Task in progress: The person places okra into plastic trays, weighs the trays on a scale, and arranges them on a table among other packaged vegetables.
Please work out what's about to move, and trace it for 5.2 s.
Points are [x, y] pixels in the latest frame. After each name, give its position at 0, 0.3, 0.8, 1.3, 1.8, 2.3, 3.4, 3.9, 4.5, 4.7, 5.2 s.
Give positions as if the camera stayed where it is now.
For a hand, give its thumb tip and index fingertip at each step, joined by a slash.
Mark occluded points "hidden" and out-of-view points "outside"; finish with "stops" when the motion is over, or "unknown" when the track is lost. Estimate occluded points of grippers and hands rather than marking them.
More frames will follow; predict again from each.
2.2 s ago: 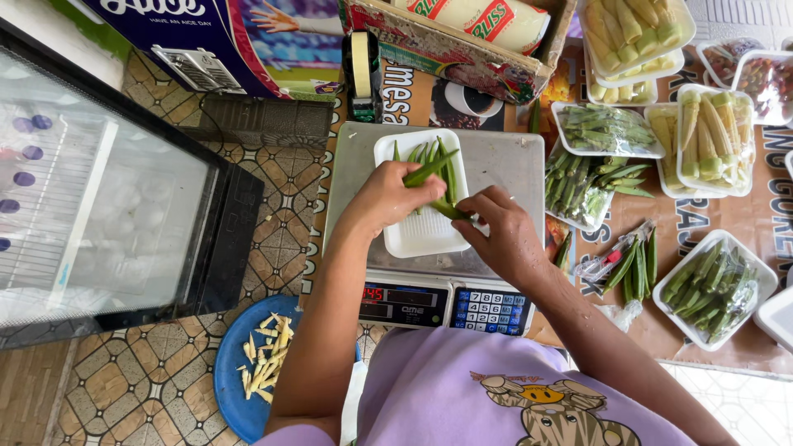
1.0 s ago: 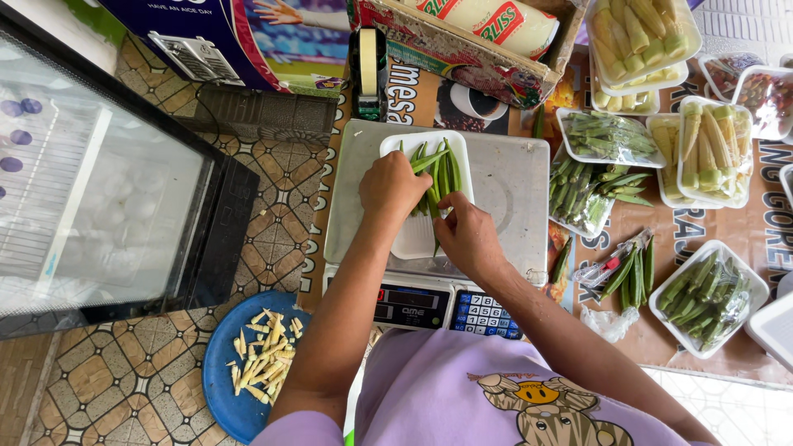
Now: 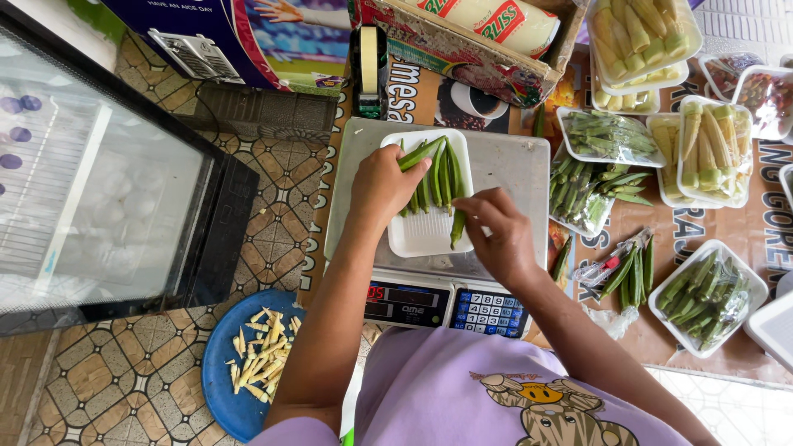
green okra pod: [420, 155] [414, 163] [409, 165] [413, 168] [412, 166] [441, 168] [431, 174] stops
green okra pod: [458, 224] [443, 224] [434, 217] [435, 208] [441, 199] [470, 198] [464, 219] [461, 223] [443, 231] [440, 227] [433, 216]
left hand: [425, 162]/[407, 173] [418, 172]/[402, 182] [413, 174]/[398, 185] [414, 175]/[399, 187] [413, 174]/[397, 183] [462, 183]/[448, 198] [452, 201]/[457, 184] [455, 204]/[449, 190] [424, 193]/[409, 197] [421, 193]/[409, 198] [416, 189]/[405, 194]
right hand: [467, 212]/[453, 201] [451, 210]/[437, 203] [441, 211]/[434, 200] [435, 220]/[441, 206] [446, 217]/[450, 197] [458, 218]/[461, 202] [462, 246]/[463, 226] [462, 245]/[468, 227] [455, 254]/[458, 244] [452, 248]/[453, 237] [440, 233]/[440, 223]

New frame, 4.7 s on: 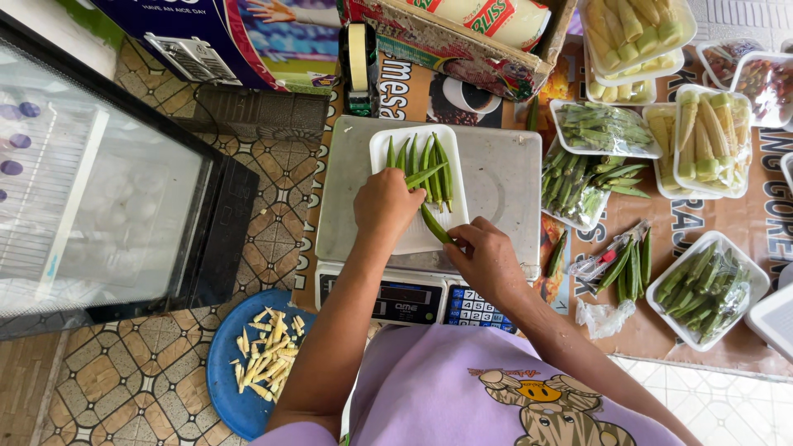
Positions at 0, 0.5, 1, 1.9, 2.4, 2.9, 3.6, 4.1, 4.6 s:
green okra pod: [423, 176] [421, 173] [427, 152] [394, 142] [410, 143] [444, 178] [472, 176] [452, 187] [444, 164]
green okra pod: [435, 225] [429, 215] [424, 209] [427, 216] stops
left hand: [416, 191]/[405, 197] [411, 187]/[401, 193] [414, 162]/[406, 165] [396, 159]/[379, 159] [410, 156]/[405, 158] [441, 172]/[440, 168] [444, 170]/[439, 163] [411, 171]/[405, 171] [402, 179]/[396, 180]
right hand: [449, 246]/[450, 235] [437, 231]/[436, 221] [430, 231]/[434, 218] [458, 185]/[465, 171] [457, 187]/[462, 172] [445, 217]/[453, 196] [471, 203]/[472, 193] [458, 211]/[459, 196] [447, 180]/[455, 168]

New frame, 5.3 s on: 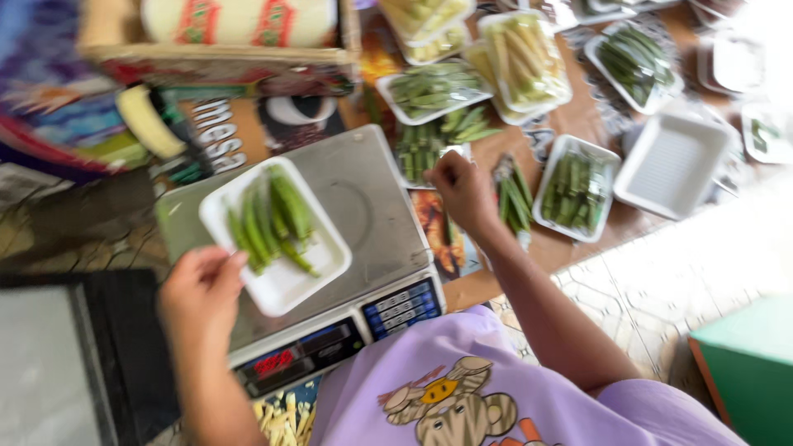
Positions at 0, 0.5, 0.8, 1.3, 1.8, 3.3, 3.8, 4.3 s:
bunch of okra pods: [514, 201] [514, 201] [501, 187] [521, 186] [421, 251] [396, 216] [349, 202] [296, 194]
green okra pod: hidden hidden hidden hidden [409, 287] [243, 210] [211, 217] [223, 215]
left hand: [242, 258]/[226, 254] [231, 263]/[220, 285] [231, 276]/[222, 298] [299, 267]/[288, 278] [404, 258]/[392, 235] [270, 218]/[254, 232] [224, 227]/[235, 233] [253, 220]/[238, 220]
right hand: [428, 176]/[435, 173] [488, 222]/[523, 179] [489, 209]/[516, 189] [520, 166]/[512, 149] [407, 238]/[396, 211] [371, 199]/[372, 196] [323, 214]/[327, 204] [294, 205]/[301, 192]

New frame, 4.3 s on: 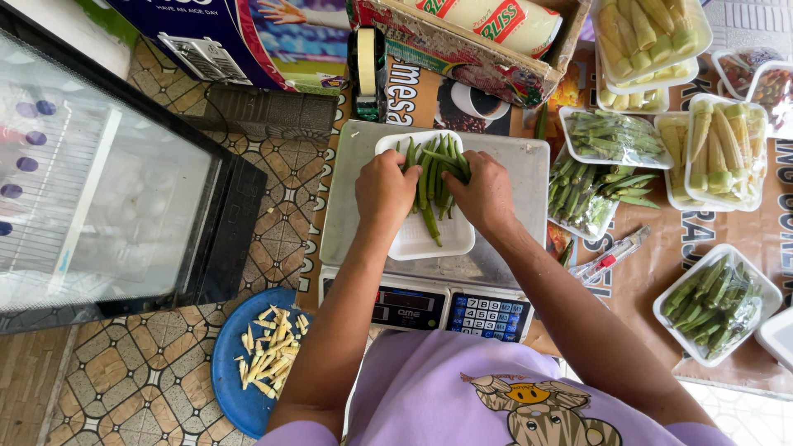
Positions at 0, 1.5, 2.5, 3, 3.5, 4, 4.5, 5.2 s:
bunch of okra pods: [456, 167] [509, 227] [473, 233] [465, 219] [470, 228] [480, 224] [487, 223] [501, 221]
green okra pod: [398, 154] hidden [391, 173] stops
left hand: [417, 170]/[403, 164] [440, 172]/[429, 171] [460, 163]/[443, 149] [457, 160]/[439, 139] [454, 159]/[437, 138] [452, 156]/[435, 137] [452, 155]/[436, 136] [467, 195]/[456, 199]
right hand: [450, 175]/[461, 167] [484, 228]/[491, 223] [466, 246]/[479, 244] [463, 229]/[473, 223] [462, 242]/[466, 222] [463, 238]/[476, 216] [460, 237]/[476, 212] [502, 192]/[485, 192]

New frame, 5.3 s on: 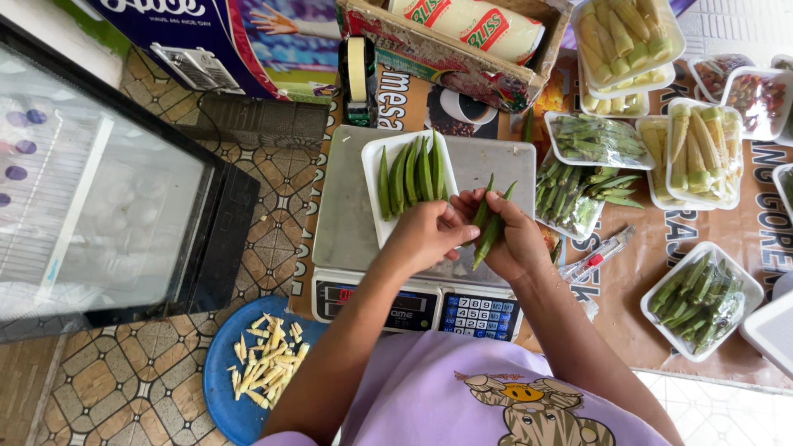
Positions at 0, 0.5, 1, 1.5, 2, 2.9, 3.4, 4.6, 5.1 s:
bunch of okra pods: [488, 227] [477, 236] [468, 244] [431, 264] [428, 259] [422, 240] [427, 238] [466, 226] [539, 249]
green okra pod: [481, 213] [459, 229] [412, 242] [414, 230] [409, 224] stops
left hand: [474, 236]/[462, 232] [451, 257]/[449, 248] [415, 267]/[405, 257] [409, 251]/[407, 248] [397, 223]/[398, 185] [396, 218]/[399, 181] [383, 208]/[379, 186] [382, 251]/[381, 250] [189, 293]/[184, 280]
right hand: [489, 196]/[476, 196] [468, 205]/[457, 208] [447, 249]/[443, 241] [423, 272]/[414, 245] [415, 268]/[413, 244] [409, 255]/[413, 237] [415, 247]/[416, 232] [441, 235]/[447, 235] [523, 227]/[518, 234]

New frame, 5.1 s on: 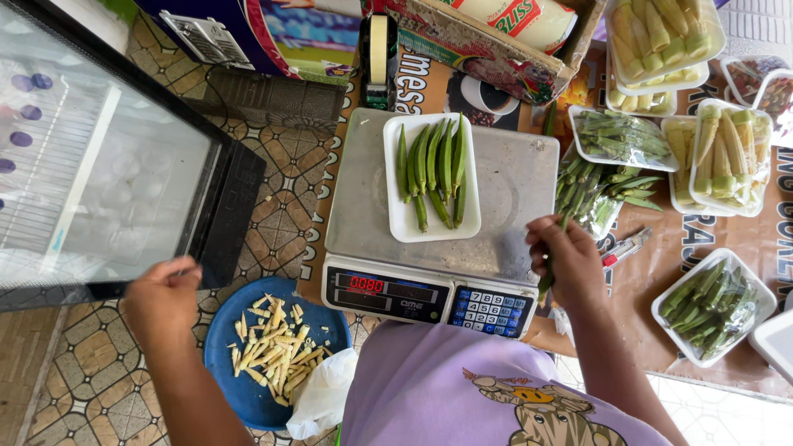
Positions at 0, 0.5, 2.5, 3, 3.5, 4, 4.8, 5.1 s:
bunch of okra pods: [555, 248] [498, 218] hidden hidden hidden hidden hidden hidden
bunch of okra pods: [633, 191] [633, 191] [633, 191] [657, 180] [695, 222] [695, 222] [691, 228] [662, 230]
green okra pod: hidden hidden hidden hidden hidden [747, 251] outside [775, 286]
left hand: [197, 276]/[192, 262] [479, 240]/[477, 227] [457, 165]/[454, 175] [676, 208]/[684, 188] [640, 201]/[636, 196] [735, 239]/[722, 260] [655, 255]/[646, 239] [635, 251]/[623, 243]
right hand: [540, 225]/[534, 232] [515, 190]/[482, 196] outside outside [789, 318]/[784, 301] [749, 239]/[730, 243] outside/[792, 274] [743, 280]/[735, 271]

